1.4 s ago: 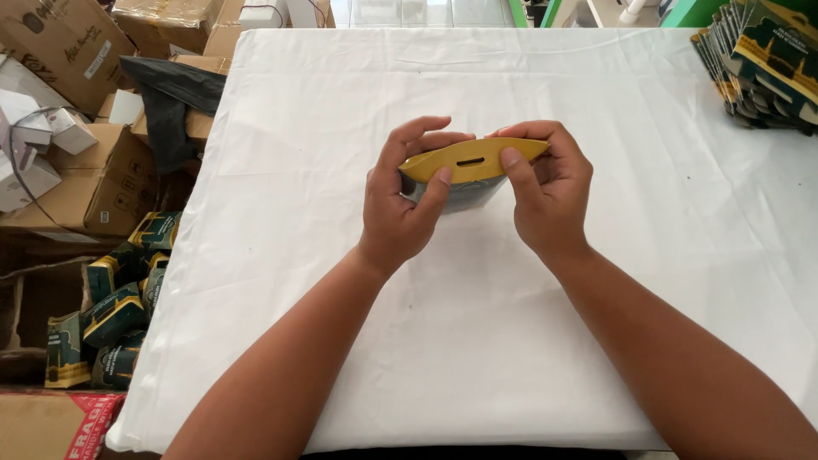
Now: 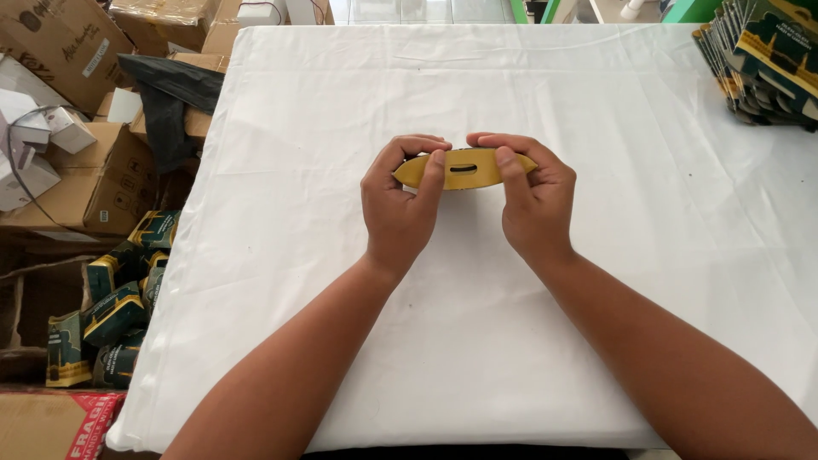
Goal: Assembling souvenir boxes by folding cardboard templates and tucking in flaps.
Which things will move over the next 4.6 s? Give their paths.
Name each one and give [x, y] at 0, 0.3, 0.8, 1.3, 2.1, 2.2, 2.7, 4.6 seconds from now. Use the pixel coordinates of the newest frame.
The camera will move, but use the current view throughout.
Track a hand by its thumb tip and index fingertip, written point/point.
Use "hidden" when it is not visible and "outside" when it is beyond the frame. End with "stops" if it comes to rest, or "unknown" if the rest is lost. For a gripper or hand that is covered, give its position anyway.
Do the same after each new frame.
green and yellow souvenir box: [463, 170] [464, 169] [475, 193] [464, 208] [466, 207] [454, 184] [478, 139] hidden
left hand: [433, 148]/[442, 149] [436, 146]/[442, 152] [475, 199]/[460, 153] [466, 191]/[449, 152] [422, 161]/[438, 147] [407, 150]/[416, 128] [460, 153]/[454, 130] [98, 231]/[98, 212]
right hand: [506, 146]/[480, 143] [501, 143]/[480, 145] [530, 124]/[530, 112] [490, 151]/[495, 158] [491, 68]/[513, 24] [492, 140]/[524, 62] [472, 204]/[518, 151] unknown

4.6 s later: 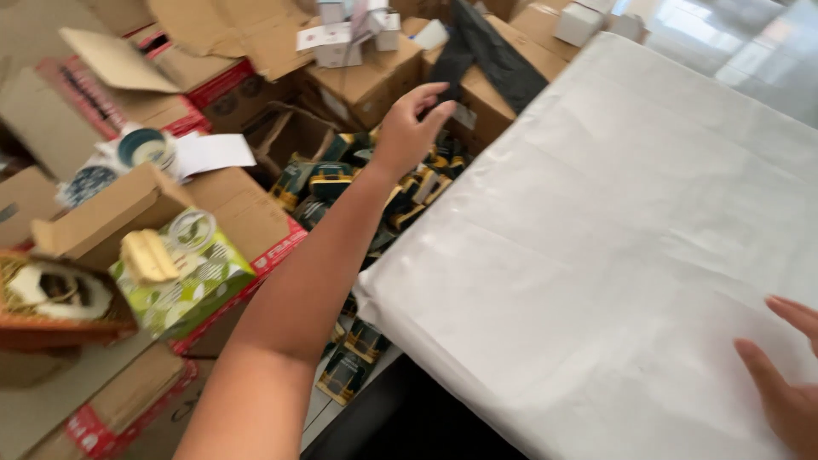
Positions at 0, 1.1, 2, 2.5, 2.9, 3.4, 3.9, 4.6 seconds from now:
green and yellow souvenir box: hidden outside outside [806, 242] outside outside outside outside
left hand: [452, 107]/[449, 92] [755, 316]/[755, 284] [773, 305]/[770, 267] [778, 209]/[781, 187] [784, 234]/[793, 233] outside outside outside

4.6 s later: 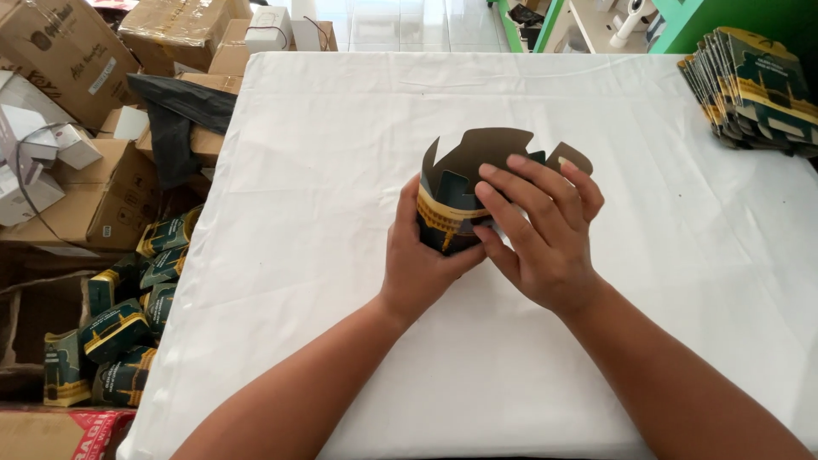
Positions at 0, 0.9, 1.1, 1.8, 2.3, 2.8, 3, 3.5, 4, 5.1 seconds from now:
green and yellow souvenir box: [476, 198] [474, 218] [477, 217] [474, 206] [496, 197] [498, 201] [491, 196] [489, 195] [480, 189] [469, 202]
left hand: [496, 248]/[428, 168] [468, 223]/[466, 209] [454, 214]/[456, 211] [440, 203]/[455, 161] [483, 239]/[480, 222] [481, 233]/[481, 214] [485, 237]/[476, 201] [467, 223]/[474, 220] [471, 223]/[475, 219] [486, 247]/[465, 205]
right hand: [473, 228]/[478, 188] [497, 228]/[488, 203] [503, 220]/[493, 205] [509, 240]/[531, 206] [529, 221]/[535, 223] [519, 218]/[511, 204] [517, 229]/[506, 202] [505, 229]/[497, 215] [496, 224]/[527, 215] [488, 245]/[491, 225]

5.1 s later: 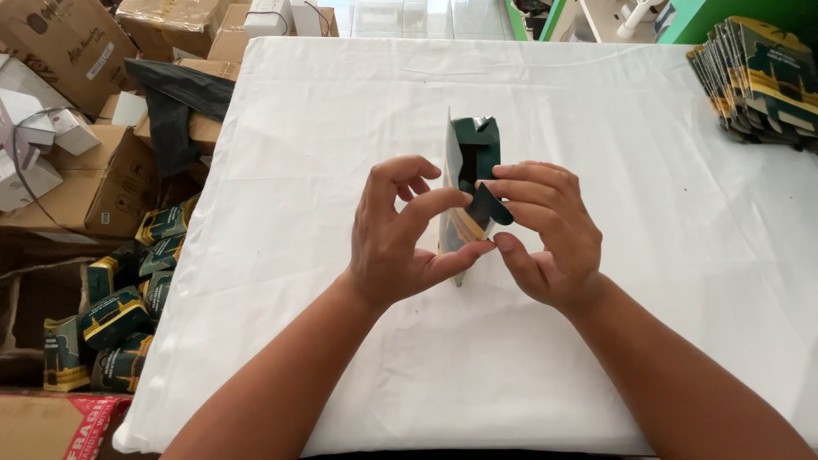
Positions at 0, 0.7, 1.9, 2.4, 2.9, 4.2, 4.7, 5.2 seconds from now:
green and yellow souvenir box: [470, 192] [472, 197] [471, 191] [483, 179] [493, 178] [494, 192] [490, 191] [486, 190]
left hand: [486, 239]/[466, 195] [486, 237]/[460, 206] [473, 225]/[469, 217] [470, 224]/[469, 204] [456, 203]/[459, 192] [479, 222]/[483, 201] [479, 223]/[481, 203] [479, 223]/[492, 204]
right hand: [489, 236]/[492, 216] [502, 230]/[504, 221] [494, 227]/[481, 216] [490, 226]/[520, 225] [512, 226]/[529, 183] [494, 207]/[509, 212] stops

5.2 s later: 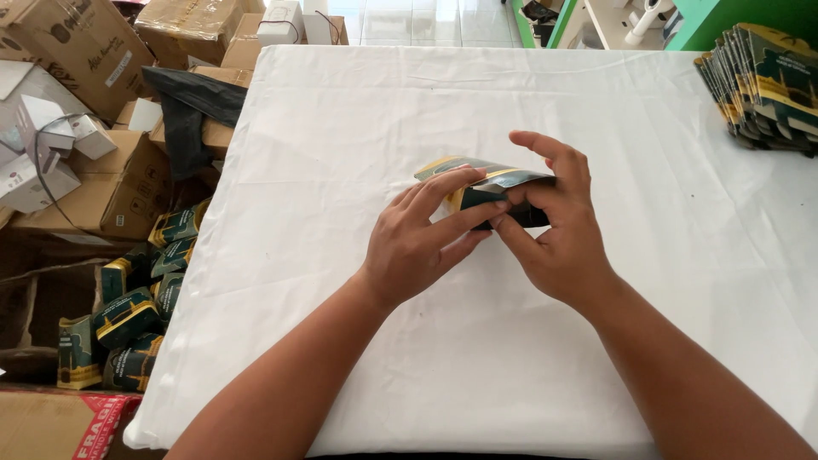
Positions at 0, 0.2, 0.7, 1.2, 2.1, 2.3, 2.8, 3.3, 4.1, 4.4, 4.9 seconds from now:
green and yellow souvenir box: [492, 194] [499, 186] [479, 178] [483, 193] [478, 178] [480, 179] [477, 182] [487, 171] [480, 191] [488, 185] [512, 239]
left hand: [485, 227]/[498, 208] [474, 209]/[488, 185] [476, 209]/[477, 175] [493, 221]/[483, 199] [482, 194]/[485, 199] [485, 197]/[489, 192] [483, 200]/[484, 201] [480, 193]/[473, 145] [477, 211]/[443, 132] [500, 246]/[483, 178] [503, 301]/[511, 241]
right hand: [495, 212]/[510, 218] [492, 212]/[515, 165] [515, 191]/[515, 160] [515, 189]/[518, 170] [506, 205]/[520, 189] [508, 206]/[522, 194] [505, 208]/[520, 197] [538, 193]/[550, 171] [497, 222]/[513, 175] [525, 213]/[508, 180] [546, 194]/[540, 184]

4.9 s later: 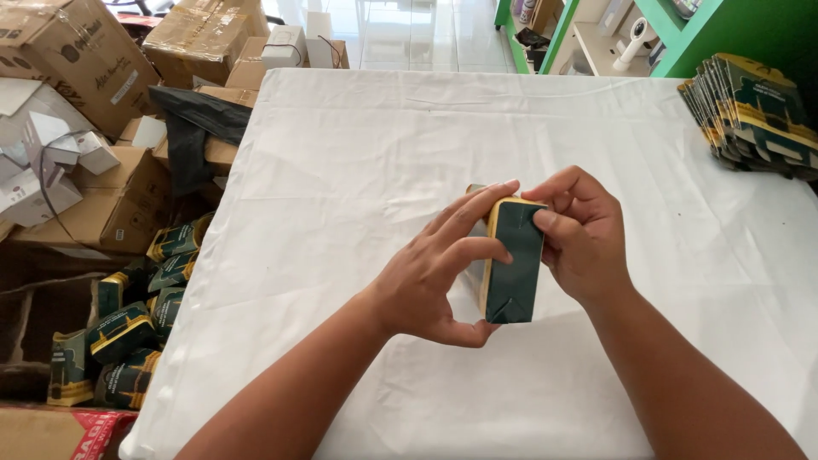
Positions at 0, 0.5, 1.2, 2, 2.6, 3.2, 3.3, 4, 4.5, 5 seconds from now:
green and yellow souvenir box: [506, 256] [493, 227] [478, 221] [476, 221] [477, 198] [482, 202] [482, 203] [490, 207] [494, 161] [493, 196]
left hand: [497, 315]/[504, 258] [498, 278]/[495, 233] [495, 272]/[491, 248] [491, 268]/[485, 246] [499, 251]/[468, 196] [451, 214]/[425, 155] [449, 214]/[425, 155] [460, 222]/[476, 197] [446, 209]/[413, 143] [479, 239]/[434, 175]
right hand: [538, 213]/[532, 203] [515, 222]/[514, 189] [527, 205]/[548, 195] [526, 209]/[521, 203] [489, 234]/[542, 151] [522, 214]/[560, 138] [521, 214]/[555, 139] [517, 223]/[529, 198] [498, 280]/[512, 275] [499, 220]/[518, 172]

